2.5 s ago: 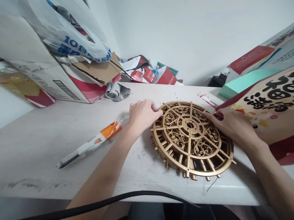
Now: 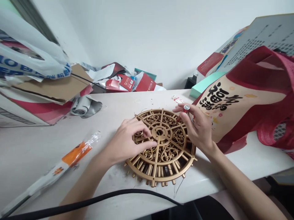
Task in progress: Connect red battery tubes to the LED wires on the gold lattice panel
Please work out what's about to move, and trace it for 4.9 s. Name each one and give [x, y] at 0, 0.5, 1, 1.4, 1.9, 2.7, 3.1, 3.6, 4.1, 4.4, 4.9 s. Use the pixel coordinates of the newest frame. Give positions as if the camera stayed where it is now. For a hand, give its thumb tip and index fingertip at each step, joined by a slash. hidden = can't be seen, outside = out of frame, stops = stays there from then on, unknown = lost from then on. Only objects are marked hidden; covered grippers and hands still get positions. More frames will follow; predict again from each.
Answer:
red battery tube: [185, 108] [170, 123] [166, 141] [165, 139] [166, 136] [174, 132] [167, 142] [181, 126] [175, 123] [165, 127] [164, 125]
left hand: [156, 143]/[149, 138] [154, 142]/[149, 146] [155, 143]/[153, 144] [154, 140]/[153, 144] [149, 131]/[150, 134] [153, 132]/[154, 131] [157, 133]/[156, 129] [152, 128]/[152, 125] [146, 125]/[145, 121] [145, 126]/[144, 121] [148, 127]/[148, 122]
right hand: [183, 113]/[178, 107] [169, 126]/[163, 122] [163, 143]/[156, 142] [164, 141]/[157, 141] [163, 138]/[156, 133] [165, 134]/[161, 135] [162, 143]/[159, 147] [170, 129]/[169, 135] [178, 118]/[172, 122] [166, 130]/[163, 125] [165, 129]/[160, 122]

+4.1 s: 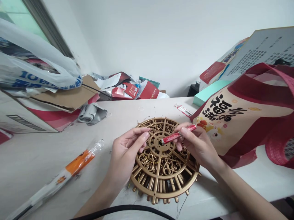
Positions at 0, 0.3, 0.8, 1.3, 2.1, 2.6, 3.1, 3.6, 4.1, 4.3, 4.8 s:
red battery tube: [178, 134] [168, 138] [167, 135] [167, 136] [166, 137] [166, 140] [151, 127] stops
left hand: [149, 135]/[149, 131] [148, 137]/[147, 131] [151, 138]/[151, 132] [152, 138]/[153, 133] [154, 139]/[154, 137] [153, 137]/[150, 137] [139, 125]/[134, 126] stops
right hand: [181, 129]/[175, 133] [169, 142]/[166, 136] [168, 141]/[163, 133] [168, 140]/[164, 133] [168, 140]/[163, 134] [165, 144]/[162, 135] [171, 144]/[162, 143] [166, 156]/[159, 154] [163, 163]/[156, 161] [162, 162]/[158, 163] [164, 159]/[161, 161]

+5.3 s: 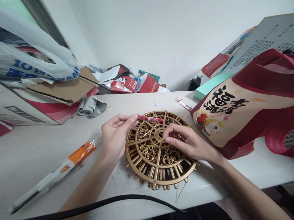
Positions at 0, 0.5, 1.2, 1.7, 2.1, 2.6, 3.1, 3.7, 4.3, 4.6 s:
red battery tube: [151, 119] [150, 119] [153, 120] [154, 120] [154, 120] [156, 122] [156, 123] stops
left hand: [138, 117]/[134, 118] [138, 116]/[133, 118] [139, 118]/[136, 121] [141, 119]/[137, 122] [141, 119]/[138, 121] [142, 119]/[138, 121] [143, 119]/[138, 121] stops
right hand: [166, 141]/[165, 142] [177, 126]/[173, 123] [171, 122]/[173, 130] [170, 124]/[171, 131] [171, 125]/[173, 132] [171, 128]/[177, 136] [171, 130]/[174, 134] [173, 128]/[177, 135] stops

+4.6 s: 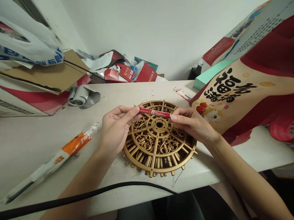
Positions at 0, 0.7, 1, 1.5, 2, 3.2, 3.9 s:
red battery tube: [154, 112] [160, 111] [190, 112] [189, 107] [186, 113] [187, 112] [188, 106]
left hand: [139, 109]/[134, 112] [147, 114]/[144, 113] [136, 107]/[136, 106] [135, 113]/[130, 108] [135, 113]/[135, 118] [130, 110]/[132, 111] [167, 179]/[133, 148]
right hand: [171, 117]/[175, 124] [171, 112]/[169, 115] [196, 94]/[189, 105] [181, 107]/[185, 111] [177, 113]/[185, 120] [176, 114]/[183, 117] [180, 107]/[186, 111]

